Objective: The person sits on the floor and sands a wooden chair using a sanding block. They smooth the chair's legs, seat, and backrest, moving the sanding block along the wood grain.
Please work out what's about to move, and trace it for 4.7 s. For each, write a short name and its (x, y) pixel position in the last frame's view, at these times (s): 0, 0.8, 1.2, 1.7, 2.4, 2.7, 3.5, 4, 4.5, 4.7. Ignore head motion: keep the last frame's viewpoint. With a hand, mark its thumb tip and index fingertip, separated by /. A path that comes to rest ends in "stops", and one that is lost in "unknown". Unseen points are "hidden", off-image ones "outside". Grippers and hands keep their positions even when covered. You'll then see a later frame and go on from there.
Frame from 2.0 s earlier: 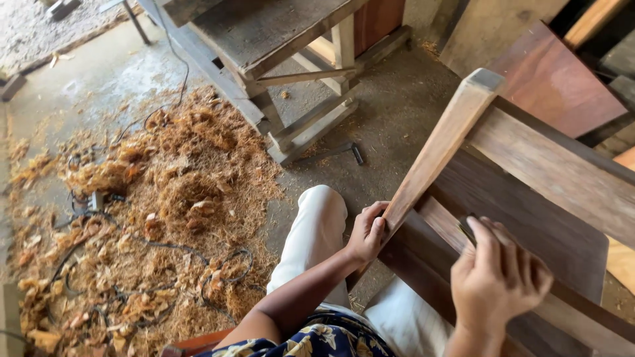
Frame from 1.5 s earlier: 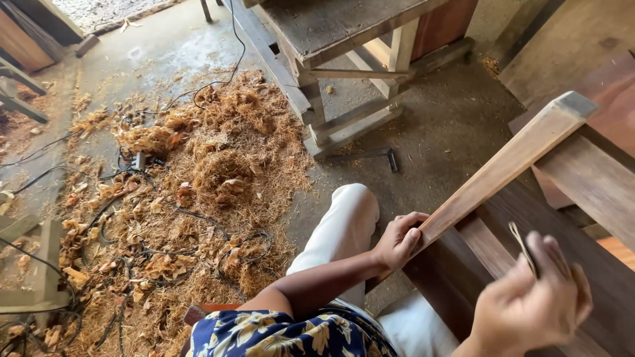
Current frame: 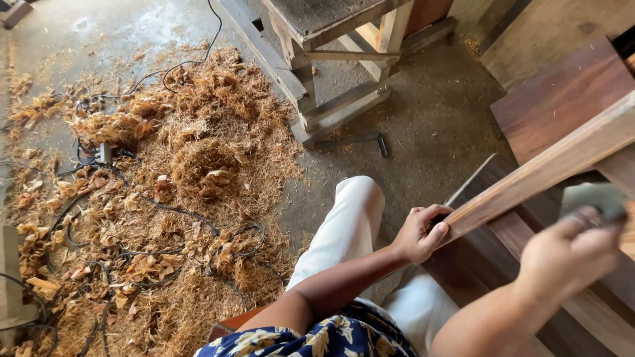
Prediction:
wooden chair: (551, 223) (561, 231) (586, 275) (585, 280) (590, 281) (593, 284) (585, 283) (581, 282) (577, 284) (578, 287)
folded gray sandpaper: (591, 203) (588, 212) (528, 222) (495, 232) (485, 219) (484, 241) (479, 235) (481, 217) (464, 243) (486, 255)
left hand: (446, 225)/(455, 214) (462, 214)/(465, 207) (451, 199)/(463, 194) (449, 205)/(464, 201) (454, 208)/(469, 204) (450, 209)/(467, 202) (442, 201)/(463, 202) (440, 201)/(459, 203) stops
right hand: (592, 211)/(595, 209) (587, 219)/(601, 195) (529, 230)/(526, 234) (488, 238)/(492, 230) (492, 234)/(489, 209) (486, 259)/(487, 229) (482, 234)/(481, 231) (479, 229)/(494, 205) (471, 253)/(486, 228) (489, 269)/(519, 256)

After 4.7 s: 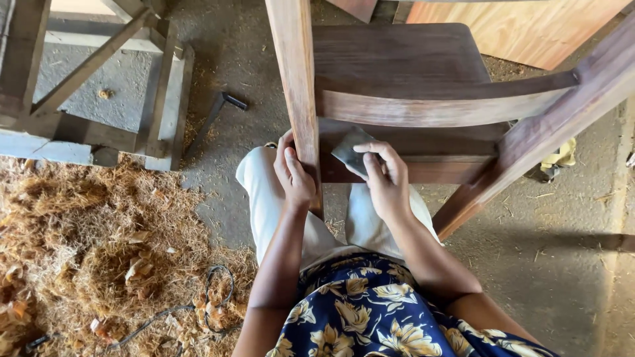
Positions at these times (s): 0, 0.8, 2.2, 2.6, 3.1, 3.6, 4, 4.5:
wooden chair: (427, 111) (427, 110) (424, 101) (421, 97) (424, 99) (417, 101) stops
folded gray sandpaper: (353, 151) (325, 148) (328, 152) (332, 146) (337, 146) (337, 148) (334, 137) (335, 137)
left hand: (281, 149)/(300, 130) (281, 150)/(299, 129) (289, 144)/(300, 123) (292, 146)/(305, 127) stops
right hand: (365, 159)/(373, 128) (324, 155)/(328, 137) (327, 159)/(337, 158) (332, 152)/(339, 148) (333, 148)/(336, 144) (335, 151)/(339, 148) (334, 151)/(335, 138) (335, 150)/(342, 160)

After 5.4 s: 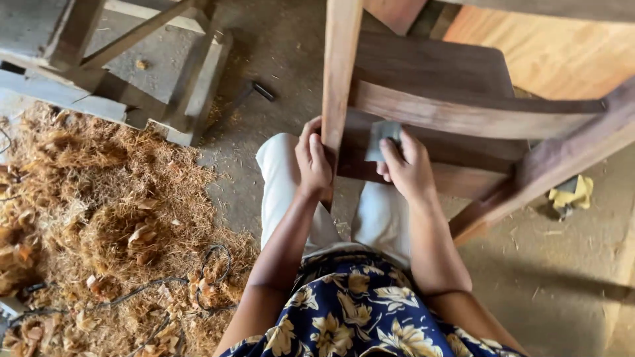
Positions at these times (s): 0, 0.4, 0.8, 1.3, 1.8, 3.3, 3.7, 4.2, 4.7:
wooden chair: (456, 117) (451, 122) (450, 119) (444, 122) (444, 120) (446, 121) (447, 119) (438, 124) (449, 119)
folded gray sandpaper: (383, 141) (349, 137) (347, 147) (377, 138) (354, 136) (345, 164) (347, 169) (356, 170) (334, 178)
right hand: (384, 143)/(379, 146) (349, 148)/(342, 156) (346, 157)/(349, 179) (377, 138)/(379, 159) (350, 139)/(360, 153) (344, 172)/(348, 154) (346, 177)/(346, 164) (358, 176)/(360, 179) (343, 178)/(342, 179)

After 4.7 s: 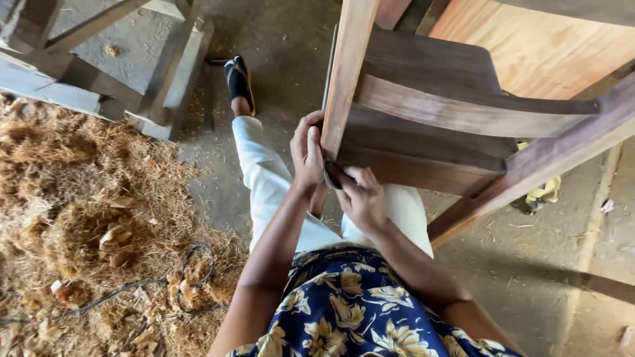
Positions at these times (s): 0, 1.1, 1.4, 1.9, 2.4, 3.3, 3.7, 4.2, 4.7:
wooden chair: (451, 114) (452, 118) (443, 118) (439, 119) (448, 117) (442, 118) (440, 125) (442, 124) (432, 125)
folded gray sandpaper: (332, 175) (355, 90) (355, 139) (480, 123) (421, 119) (375, 155) (485, 178) (370, 158) (432, 168)
left hand: (310, 127)/(326, 112) (325, 119)/(335, 111) (319, 117)/(333, 104) (325, 139)/(322, 119) (322, 139)/(325, 119) (307, 132)/(325, 121) (306, 136)/(325, 127) stops
right hand: (342, 174)/(341, 175) (358, 110)/(359, 81) (360, 158)/(358, 155) (462, 146)/(466, 137) (414, 144)/(412, 152) (378, 173)/(376, 169) (461, 193)/(467, 187) (367, 180)/(370, 173) (423, 191)/(427, 186)

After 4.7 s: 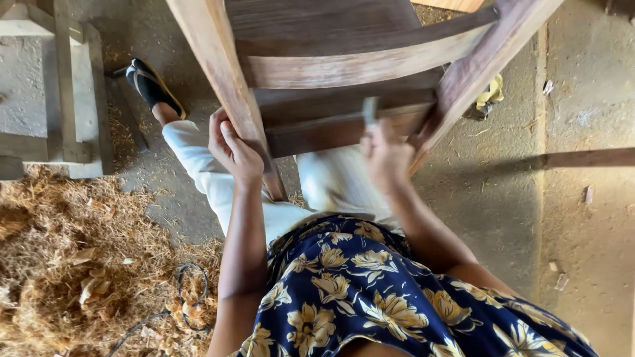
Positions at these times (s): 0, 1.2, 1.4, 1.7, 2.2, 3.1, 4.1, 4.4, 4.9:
wooden chair: (347, 69) (340, 77) (340, 76) (340, 68) (341, 61) stops
folded gray sandpaper: (371, 112) (314, 127) (405, 105) (304, 118) (277, 112) (269, 116) (292, 154) (273, 122) (290, 111)
left hand: (218, 124)/(238, 112) (224, 152)/(215, 118) (218, 140)/(213, 112) (218, 107)/(229, 87) (223, 90)/(231, 74) (222, 96)/(232, 76) stops
right hand: (370, 138)/(372, 132) (326, 150)/(326, 144) (398, 124)/(397, 109) (313, 133)/(305, 132) (283, 135)/(275, 110) (269, 137)/(262, 100) (295, 166)/(281, 144) (284, 133)/(270, 107) (306, 133)/(288, 117)

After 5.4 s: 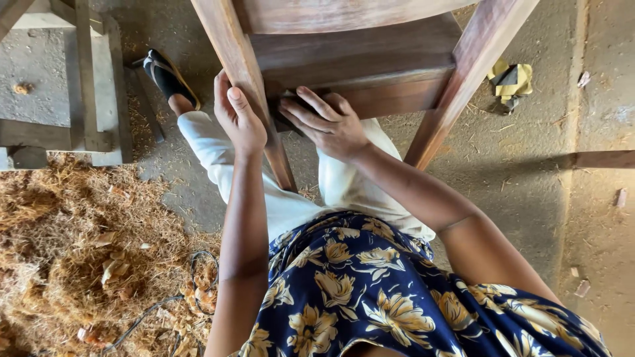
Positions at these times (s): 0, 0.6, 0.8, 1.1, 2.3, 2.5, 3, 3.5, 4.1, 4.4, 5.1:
wooden chair: (352, 48) (348, 47) (348, 39) (347, 35) (347, 39) (349, 46) (351, 49) (345, 48) (344, 51) (350, 54) (346, 49)
folded gray sandpaper: (290, 102) (308, 99) (308, 93) (421, 80) (304, 97) (347, 84) (348, 86) (364, 93) (392, 85) (388, 96) (347, 101)
left hand: (228, 92)/(239, 67) (226, 88)/(237, 65) (226, 77)/(234, 58) (244, 73)/(236, 54) (242, 78)/(235, 59) (244, 86)/(234, 66) (246, 90)/(235, 67) (245, 93)/(237, 73) (246, 97)/(236, 75) (247, 102)/(236, 79) (245, 93)/(236, 72)
right hand: (297, 115)/(286, 111) (318, 115)/(306, 98) (326, 111)/(305, 92) (410, 101)/(417, 76) (324, 107)/(313, 93) (365, 85)/(352, 74) (339, 91)/(363, 94) (360, 89)/(370, 87) (392, 79)/(388, 79) (382, 87)/(380, 87) (346, 92)/(342, 95)

